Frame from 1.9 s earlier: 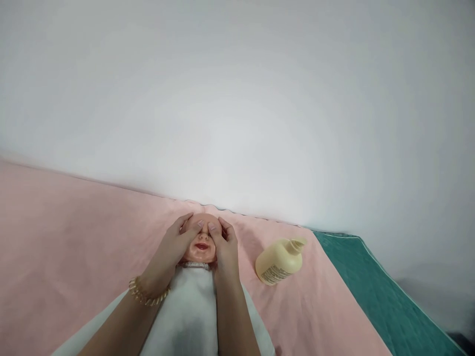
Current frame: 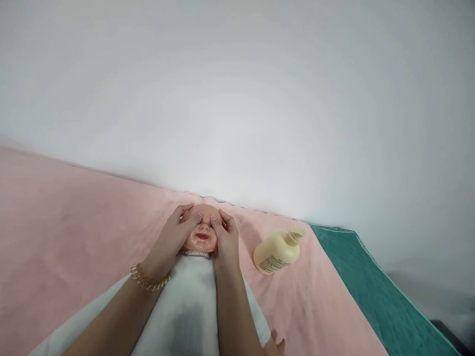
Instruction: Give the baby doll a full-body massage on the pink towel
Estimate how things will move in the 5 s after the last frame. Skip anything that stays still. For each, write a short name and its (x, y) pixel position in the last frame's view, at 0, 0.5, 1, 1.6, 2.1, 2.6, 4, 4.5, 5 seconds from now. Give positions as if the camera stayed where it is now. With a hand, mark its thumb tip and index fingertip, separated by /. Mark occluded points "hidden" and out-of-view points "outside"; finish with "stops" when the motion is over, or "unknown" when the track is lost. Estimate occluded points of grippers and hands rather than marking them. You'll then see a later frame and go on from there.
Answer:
left hand: (203, 211)/(196, 206) (194, 207)/(196, 204) (198, 205)/(199, 206) (203, 208)/(195, 205) (196, 208)/(195, 203) (205, 212)/(195, 206) (206, 211)/(197, 204) (201, 208)/(196, 204) (192, 207)/(195, 202)

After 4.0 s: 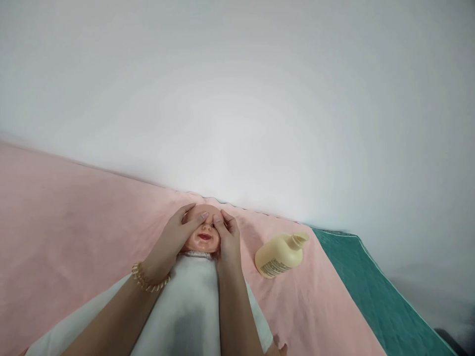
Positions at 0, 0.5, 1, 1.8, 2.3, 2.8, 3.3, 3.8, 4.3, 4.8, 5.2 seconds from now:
left hand: (208, 212)/(199, 205) (204, 209)/(199, 205) (194, 208)/(197, 203) (207, 213)/(198, 206) (198, 209)/(198, 203) (202, 207)/(201, 205) (205, 211)/(198, 206) (200, 207)/(199, 203) (197, 214)/(201, 206) (198, 242)/(190, 213) (196, 238)/(190, 212)
right hand: (216, 214)/(220, 210) (218, 214)/(221, 212) (221, 217)/(222, 211) (214, 215)/(220, 212) (221, 216)/(221, 210) (222, 212)/(220, 210) (217, 215)/(220, 212) (222, 217)/(221, 210) (223, 230)/(223, 215) (207, 244)/(224, 219) (207, 244)/(224, 220)

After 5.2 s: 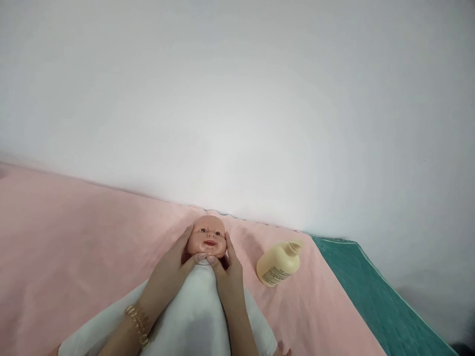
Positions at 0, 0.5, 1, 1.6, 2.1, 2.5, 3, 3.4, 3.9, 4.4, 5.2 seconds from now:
left hand: (200, 248)/(193, 224) (194, 240)/(191, 224) (203, 249)/(193, 224) (196, 240)/(192, 222) (203, 246)/(193, 223) (200, 248)/(192, 223) (195, 239)/(191, 224) (202, 244)/(192, 223) (202, 250)/(193, 224) (196, 242)/(191, 223) (204, 250)/(192, 223)
right hand: (211, 254)/(225, 230) (223, 245)/(226, 232) (210, 253)/(224, 232) (221, 245)/(225, 232) (212, 250)/(225, 233) (212, 251)/(224, 232) (223, 245)/(225, 233) (213, 249)/(225, 233) (211, 252)/(225, 233) (222, 246)/(226, 233) (210, 251)/(225, 233)

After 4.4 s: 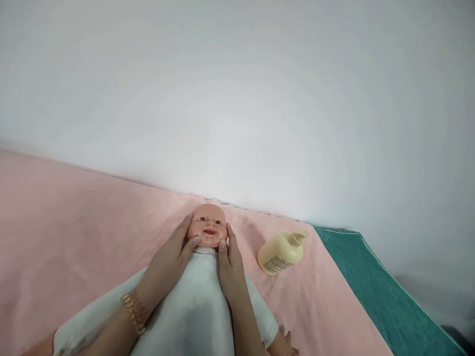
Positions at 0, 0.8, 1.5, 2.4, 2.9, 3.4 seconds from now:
left hand: (197, 232)/(192, 212) (205, 240)/(192, 213) (193, 229)/(191, 214) (201, 237)/(194, 214) (191, 229)/(191, 214) (202, 239)/(194, 214)
right hand: (223, 236)/(228, 223) (211, 241)/(226, 222) (226, 235)/(227, 222) (218, 239)/(227, 222) (227, 236)/(227, 223) (211, 243)/(227, 223)

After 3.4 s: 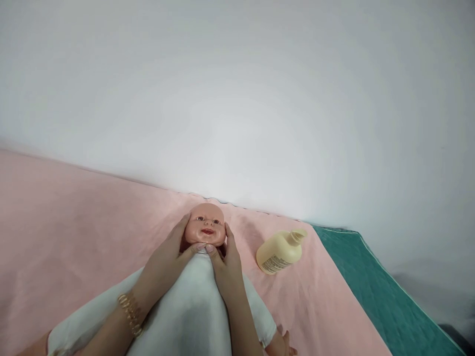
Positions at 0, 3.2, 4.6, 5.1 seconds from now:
left hand: (201, 239)/(192, 213) (268, 254)/(260, 244) (305, 226)/(298, 243) (257, 304)/(265, 243)
right hand: (209, 242)/(225, 222) (372, 327)/(335, 291) (295, 255)/(303, 231) (223, 316)/(219, 250)

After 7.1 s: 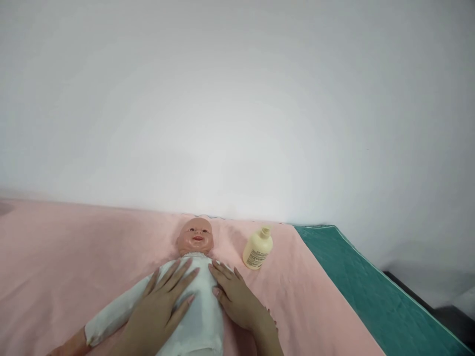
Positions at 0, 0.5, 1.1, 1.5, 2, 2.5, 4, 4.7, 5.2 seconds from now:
left hand: (188, 295)/(198, 269) (157, 286)/(170, 271) (157, 284)/(173, 268) (192, 319)/(212, 301) (192, 303)/(202, 273) (159, 282)/(172, 263) (181, 284)/(190, 264) (152, 290)/(173, 268) (153, 286)/(174, 264)

